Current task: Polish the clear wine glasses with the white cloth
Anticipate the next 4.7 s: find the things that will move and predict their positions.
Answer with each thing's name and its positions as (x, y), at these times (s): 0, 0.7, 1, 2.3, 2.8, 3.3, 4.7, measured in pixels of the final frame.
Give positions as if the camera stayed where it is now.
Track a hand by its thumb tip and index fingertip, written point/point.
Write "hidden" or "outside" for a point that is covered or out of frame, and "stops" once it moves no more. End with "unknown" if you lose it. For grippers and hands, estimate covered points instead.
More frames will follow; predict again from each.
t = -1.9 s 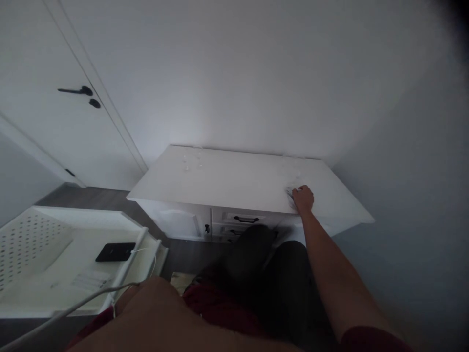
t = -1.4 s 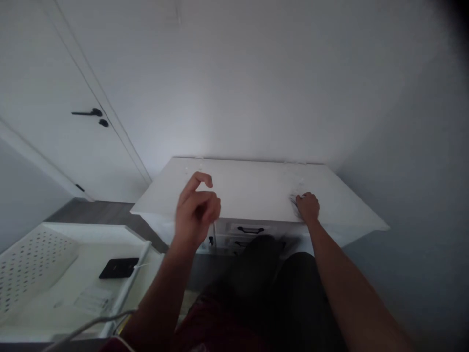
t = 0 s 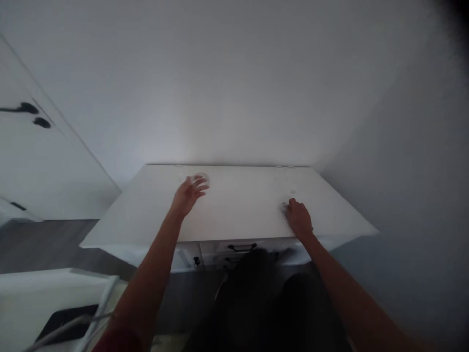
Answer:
clear wine glass: (199, 182) (217, 175) (217, 174) (222, 173) (223, 174) (221, 172) (228, 173)
white cloth: (285, 208) (250, 191) (240, 177) (232, 176) (232, 175) (228, 171) (233, 173)
left hand: (190, 176)/(199, 177) (221, 169)/(222, 169) (222, 169)/(222, 168) (224, 170)/(224, 168) (226, 171)/(227, 168) (225, 171)/(225, 167) (230, 174)/(229, 170)
right hand: (292, 206)/(290, 205) (254, 185)/(254, 179) (242, 169)/(240, 168) (231, 176)/(229, 176) (235, 173)/(237, 171) (229, 180)/(234, 169) (236, 170)/(234, 168)

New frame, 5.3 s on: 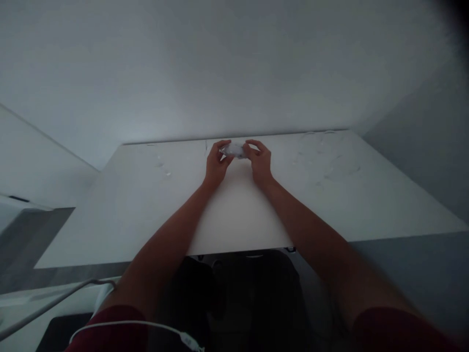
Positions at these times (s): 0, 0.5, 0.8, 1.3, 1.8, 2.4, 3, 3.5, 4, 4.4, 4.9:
left hand: (235, 156)/(229, 143) (229, 150)/(227, 149) (226, 148)/(222, 146) (232, 153)/(227, 143) (225, 148)/(226, 146) (224, 145)/(226, 150) (219, 142)/(222, 152) (232, 148)/(227, 146) (233, 151)/(225, 144) (226, 145)/(226, 147) (233, 149)/(232, 144)
right hand: (245, 143)/(245, 141) (237, 150)/(232, 144) (238, 147)/(244, 138) (238, 150)/(240, 135) (233, 154)/(237, 141) (230, 160)/(237, 147) (232, 156)/(231, 147) (240, 147)/(240, 140) (239, 147)/(237, 138) (232, 154)/(232, 144) (240, 145)/(243, 141)

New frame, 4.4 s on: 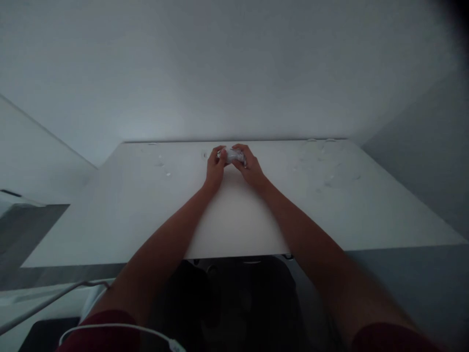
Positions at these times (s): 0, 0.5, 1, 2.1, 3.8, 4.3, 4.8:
clear wine glass: (228, 155) (233, 152) (254, 152) (226, 151) (217, 155) (223, 154) (220, 151)
white cloth: (235, 155) (241, 152) (261, 151) hidden (228, 165) stops
white wired earbud: hidden hidden hidden hidden hidden (233, 235) (183, 238)
left hand: (228, 148)/(228, 150) (235, 153)/(234, 148) (228, 149)/(233, 162) (236, 155)/(231, 157) (226, 158)/(224, 165) stops
right hand: (234, 158)/(235, 148) (243, 149)/(245, 146) (276, 141)/(267, 143) unknown

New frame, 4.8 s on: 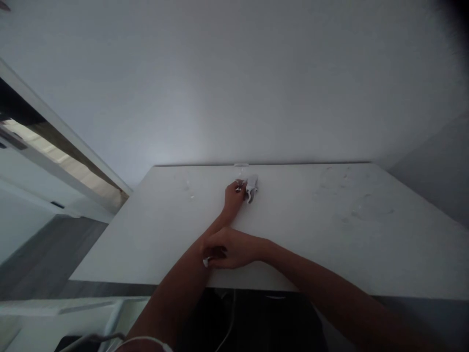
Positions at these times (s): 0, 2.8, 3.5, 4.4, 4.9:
clear wine glass: (241, 176) (252, 177) (262, 187) (255, 176) (256, 175)
white cloth: (251, 188) (274, 175) (265, 187) (263, 181) (262, 179)
white wired earbud: (207, 262) (240, 246) stops
left hand: (247, 183)/(248, 188) (255, 185)/(245, 195) (260, 195)/(251, 197) (259, 186)/(256, 200) (256, 184)/(249, 199)
right hand: (211, 266)/(206, 262) (277, 181)/(280, 173) (270, 191)/(260, 173) (269, 180)/(260, 172) (260, 181)/(261, 170)

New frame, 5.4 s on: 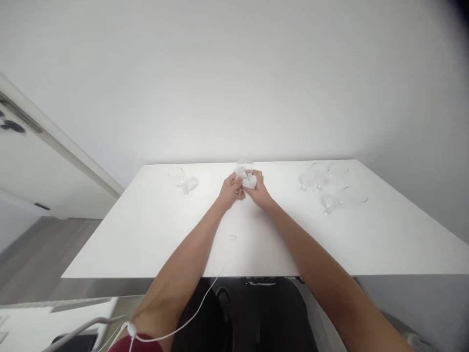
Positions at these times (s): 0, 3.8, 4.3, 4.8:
clear wine glass: (244, 174) (234, 172) (239, 171) (249, 172)
white cloth: (249, 180) (238, 186) (242, 183) (252, 172)

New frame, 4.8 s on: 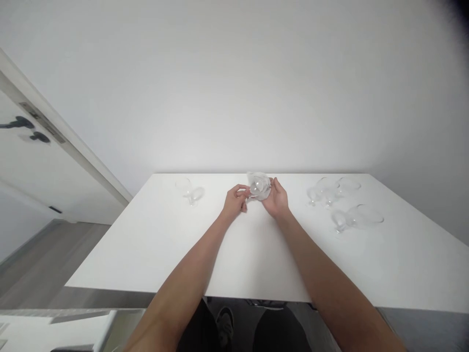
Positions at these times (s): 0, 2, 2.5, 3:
clear wine glass: (256, 186) (247, 183) (239, 191) (240, 192)
white cloth: (259, 186) (254, 187) (248, 199) (244, 196)
right hand: (273, 176)/(267, 179) (245, 190)/(247, 185) (256, 187)/(245, 191) (238, 195)/(240, 193)

